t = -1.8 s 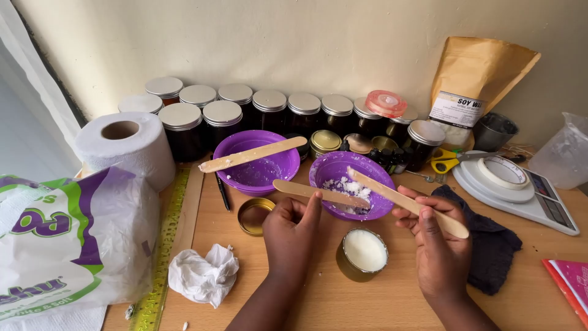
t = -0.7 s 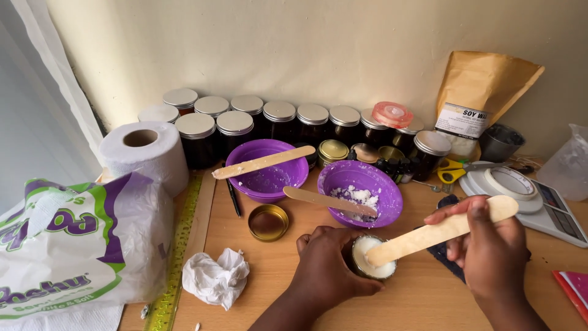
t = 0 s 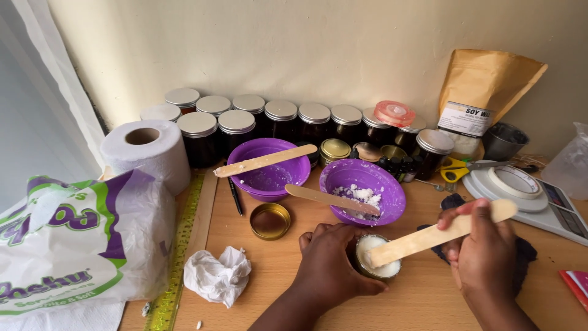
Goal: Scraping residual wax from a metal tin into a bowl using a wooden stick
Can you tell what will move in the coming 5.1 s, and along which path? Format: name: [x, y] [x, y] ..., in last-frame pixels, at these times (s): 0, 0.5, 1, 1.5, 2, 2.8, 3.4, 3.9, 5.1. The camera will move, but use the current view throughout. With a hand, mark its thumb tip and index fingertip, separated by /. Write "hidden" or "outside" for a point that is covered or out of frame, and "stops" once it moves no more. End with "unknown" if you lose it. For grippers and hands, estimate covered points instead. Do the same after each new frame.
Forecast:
light wooden craft stick: [441, 233] [454, 228] [450, 237] [468, 248] [459, 238] [475, 236] [440, 242] [458, 249] [456, 241]
left hand: [385, 292]/[373, 237] [381, 284]/[368, 234] [389, 293]/[376, 238] [389, 292]/[377, 240] [385, 286]/[377, 238] [371, 288]/[372, 235] [381, 292]/[373, 237] [385, 293]/[373, 242] [374, 290]/[374, 237]
right hand: [484, 200]/[461, 213] [514, 193]/[487, 196] [512, 206]/[484, 216] [519, 229]/[485, 237] [527, 209]/[494, 218] [552, 205]/[513, 217] [492, 216]/[471, 224] [507, 221]/[476, 241] [521, 215]/[489, 224]

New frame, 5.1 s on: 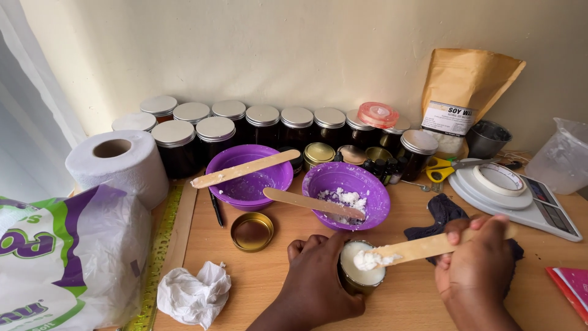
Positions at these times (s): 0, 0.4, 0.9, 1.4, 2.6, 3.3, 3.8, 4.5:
light wooden craft stick: [441, 245] [445, 263] [461, 243] [433, 245] [471, 240] [433, 247] [459, 262] [471, 245]
left hand: [359, 301]/[358, 245] [362, 298]/[361, 247] [368, 302]/[352, 248] [369, 298]/[360, 251] [378, 319]/[356, 250] [362, 307]/[360, 243] [374, 322]/[360, 258] [371, 307]/[353, 254]
right hand: [503, 216]/[472, 226] [494, 246]/[462, 258] [529, 214]/[493, 224] [489, 218]/[462, 228] [542, 210]/[505, 223] [460, 229]/[457, 230] [509, 242]/[473, 254] [544, 210]/[506, 228]

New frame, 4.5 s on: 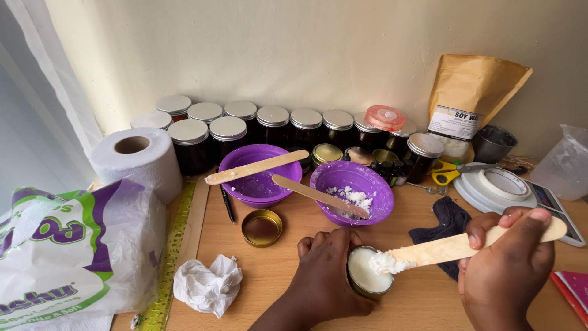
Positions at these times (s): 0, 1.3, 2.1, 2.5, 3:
light wooden craft stick: [472, 245] [412, 198] [409, 213] [431, 206] [402, 204]
left hand: [375, 302]/[358, 251] [313, 177]/[312, 216] [320, 197]/[304, 234] [313, 194]/[306, 228] [318, 191]/[327, 203]
right hand: [543, 213]/[506, 229] [446, 210]/[426, 200] [434, 215]/[420, 217] [458, 205]/[448, 208] [442, 212]/[420, 203]

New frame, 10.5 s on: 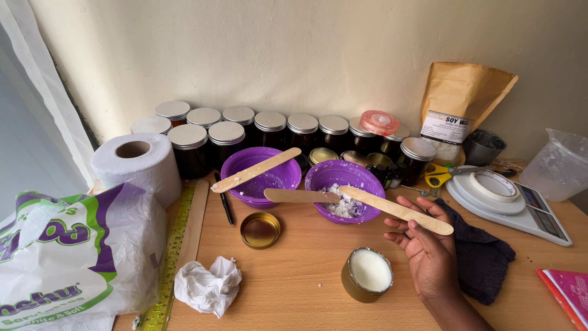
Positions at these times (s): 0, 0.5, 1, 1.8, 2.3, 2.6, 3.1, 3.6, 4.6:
light wooden craft stick: [396, 210] [397, 209] [395, 210] [401, 213] [401, 208] [399, 209] [402, 214] [413, 221] [393, 214]
darker wooden craft stick: [302, 196] [302, 196] [302, 196] [298, 201] [303, 209] [310, 210] [316, 207] [313, 205] [322, 211]
right hand: [413, 223]/[418, 201] [412, 223]/[418, 201] [413, 216]/[412, 201] [415, 220]/[412, 221] [422, 218]/[420, 218] [421, 222]/[416, 221] [431, 221]/[415, 228] [445, 224]/[426, 234] [414, 231]/[402, 220]

